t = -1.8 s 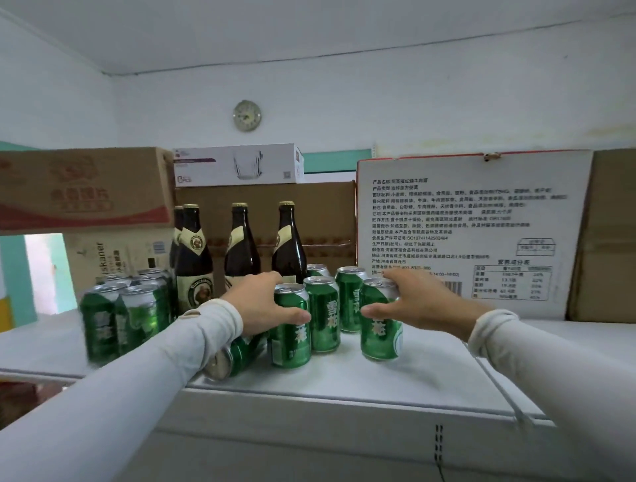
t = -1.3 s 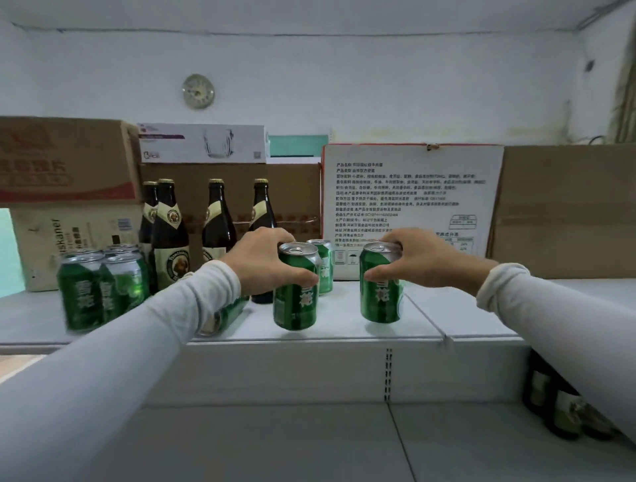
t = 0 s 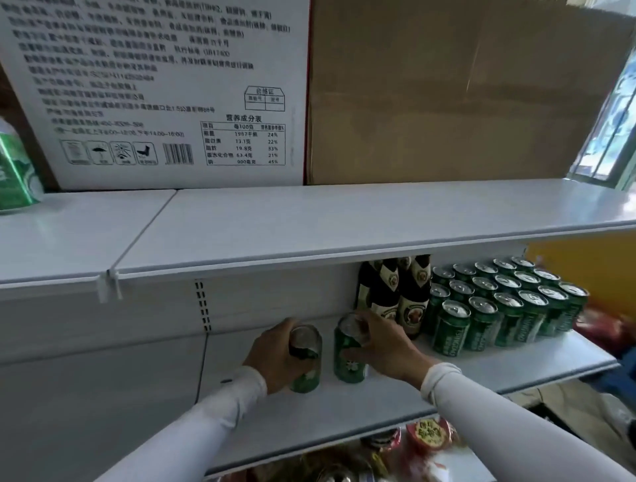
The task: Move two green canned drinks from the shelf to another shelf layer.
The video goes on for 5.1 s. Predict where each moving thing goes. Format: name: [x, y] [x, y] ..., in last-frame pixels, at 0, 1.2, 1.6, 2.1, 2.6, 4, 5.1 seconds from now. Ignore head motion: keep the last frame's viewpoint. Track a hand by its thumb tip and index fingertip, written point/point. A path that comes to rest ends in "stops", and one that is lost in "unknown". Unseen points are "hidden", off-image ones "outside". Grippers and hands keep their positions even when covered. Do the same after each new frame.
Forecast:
green drink can: [305, 358] [292, 312] [293, 310] [294, 309] [294, 300] stops
green drink can: [351, 349] [320, 307] [320, 306] [323, 306] [323, 297] stops
green drink can: [15, 169] [15, 169] [15, 169] [15, 169] [15, 169] [15, 169] [65, 203]
left hand: [318, 361]/[311, 329] [311, 309]/[286, 284] [308, 308]/[285, 285] [298, 324]/[277, 290] [216, 432]/[184, 378] outside outside
right hand: [341, 352]/[352, 316] [315, 310]/[321, 288] [315, 310]/[321, 286] [324, 314]/[329, 286] [257, 393]/[250, 335] outside outside/[38, 168]

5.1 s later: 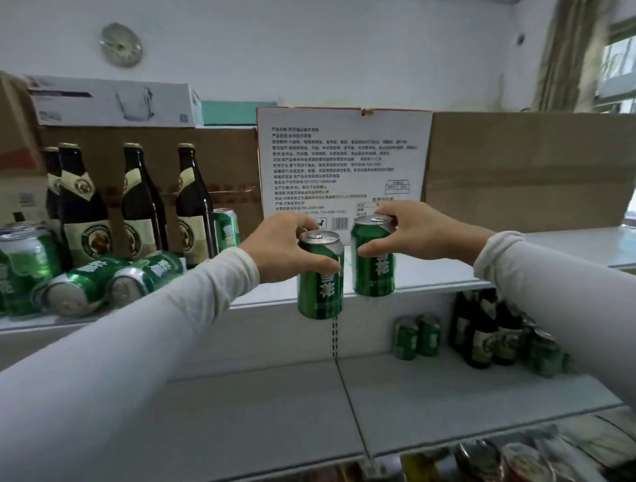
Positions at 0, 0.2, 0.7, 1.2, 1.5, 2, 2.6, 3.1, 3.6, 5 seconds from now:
green drink can: [320, 275] [388, 301] [494, 402] [442, 371] [431, 366] [422, 357] stops
green drink can: [374, 256] [439, 270] [543, 373] [477, 361] [457, 353] [444, 352] stops
green drink can: [84, 286] [84, 286] [84, 286] [84, 286] [84, 286] [84, 286] [84, 286] [84, 286] [84, 286] [99, 280]
left hand: [340, 266]/[325, 239] [415, 295]/[390, 261] [528, 403]/[491, 362] [461, 369]/[442, 345] [449, 365]/[429, 347] [437, 355]/[415, 335] [434, 354]/[410, 329] [439, 382]/[410, 352] [409, 481]/[358, 428] [109, 298]/[84, 258]
right hand: [357, 250]/[379, 241] [431, 265]/[438, 248] [551, 376]/[534, 335] [479, 360]/[476, 336] [460, 353]/[458, 331] [445, 352]/[442, 330] [444, 356]/[443, 334] [464, 358]/[456, 337] [424, 423]/[396, 374] [154, 295]/[122, 257]

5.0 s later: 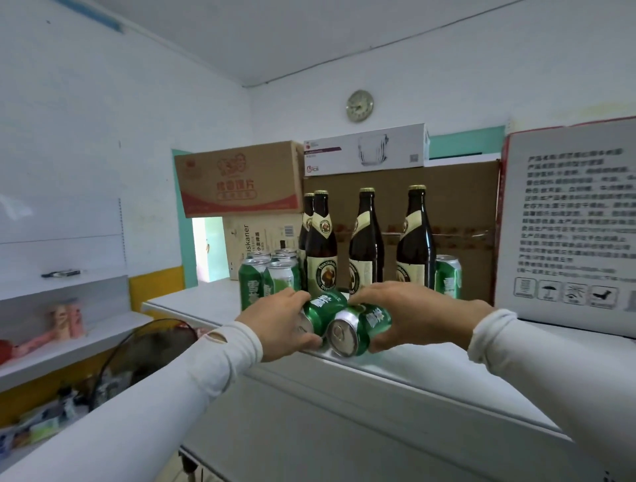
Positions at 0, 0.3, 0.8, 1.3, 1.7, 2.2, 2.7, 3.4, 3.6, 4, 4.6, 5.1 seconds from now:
green drink can: [322, 312] [318, 313] [347, 309] [387, 309] [388, 309] [389, 309] [388, 308] outside outside hidden outside outside
green drink can: [358, 328] [354, 328] [409, 315] [433, 322] [438, 319] [450, 319] [450, 317] outside hidden hidden hidden outside
left hand: [327, 336]/[315, 291] [322, 335]/[313, 290] [336, 297]/[356, 266] [381, 281]/[395, 265] [405, 286]/[387, 262] [385, 291]/[393, 276] [413, 300]/[391, 274] outside unknown
right hand: [365, 346]/[343, 296] [358, 351]/[343, 301] [385, 311]/[416, 300] [413, 300]/[437, 276] [420, 302]/[449, 282] [431, 297]/[455, 280] [426, 307]/[458, 297] outside unknown

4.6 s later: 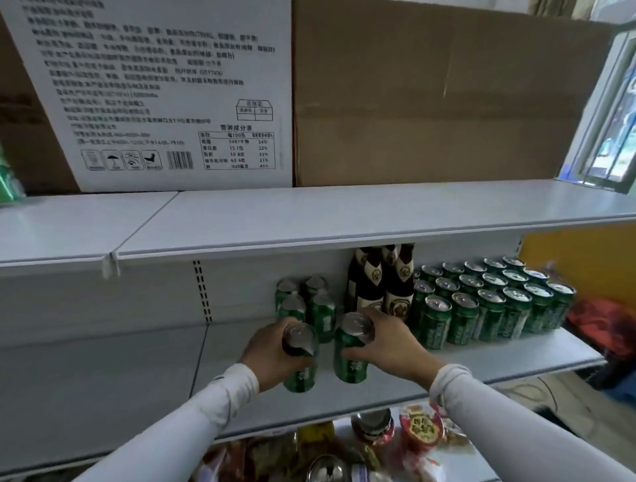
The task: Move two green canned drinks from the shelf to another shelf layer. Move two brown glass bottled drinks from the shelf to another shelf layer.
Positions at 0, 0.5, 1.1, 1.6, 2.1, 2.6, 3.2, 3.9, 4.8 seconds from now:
green drink can: [299, 357] [294, 345] [295, 343] [297, 342] hidden hidden hidden hidden hidden
green drink can: [353, 347] [329, 338] [327, 338] [327, 336] hidden hidden hidden hidden hidden
left hand: [313, 357]/[305, 332] [312, 344]/[295, 318] [312, 343]/[294, 314] [308, 343]/[287, 304] [196, 443]/[164, 378] outside outside outside outside
right hand: [340, 351]/[349, 320] [323, 342]/[331, 310] [320, 343]/[329, 310] [324, 340]/[333, 307] [251, 397]/[249, 333] outside outside outside outside

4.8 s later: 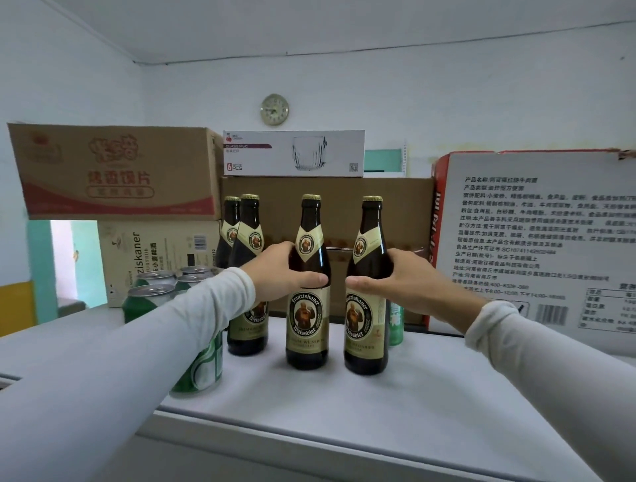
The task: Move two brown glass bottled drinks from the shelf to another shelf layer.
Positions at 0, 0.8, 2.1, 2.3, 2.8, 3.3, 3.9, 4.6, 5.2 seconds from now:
brown glass beer bottle: [308, 284] [587, 324] outside outside outside outside outside outside outside
brown glass beer bottle: [368, 286] outside outside outside outside outside outside outside outside
left hand: [328, 276]/[314, 259] outside/[611, 287] outside outside outside outside outside outside unknown
right hand: [343, 280]/[358, 269] outside outside outside outside outside outside outside unknown

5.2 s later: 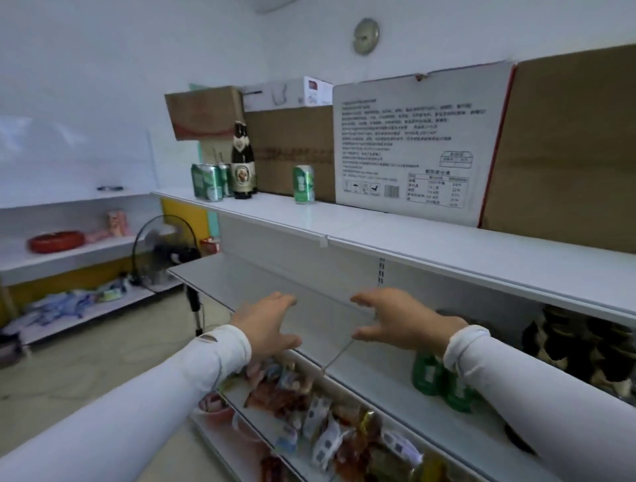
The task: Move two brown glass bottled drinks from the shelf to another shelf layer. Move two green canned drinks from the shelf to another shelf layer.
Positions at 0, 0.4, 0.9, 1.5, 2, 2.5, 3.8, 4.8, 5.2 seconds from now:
green drink can: [201, 181] [201, 181] [201, 181] [201, 181] [201, 181] [195, 173] [342, 347] [368, 329] [385, 318]
green drink can: [213, 183] [213, 183] [213, 183] [213, 183] [213, 184] [217, 179] [382, 381] [398, 332] [411, 324]
left hand: [303, 336]/[299, 293] [185, 245]/[185, 215] [176, 204]/[177, 181] [188, 173]/[191, 157] [197, 175]/[205, 168] [190, 167]/[199, 159] [335, 351]/[356, 333] [370, 331]/[376, 305] [386, 317]/[389, 292]
right hand: [349, 333]/[348, 293] [219, 231]/[224, 204] [213, 194]/[219, 177] [194, 169]/[211, 157] [189, 172]/[212, 172] [194, 167]/[211, 170] [357, 347]/[387, 353] [382, 326]/[400, 311] [395, 318]/[414, 307]

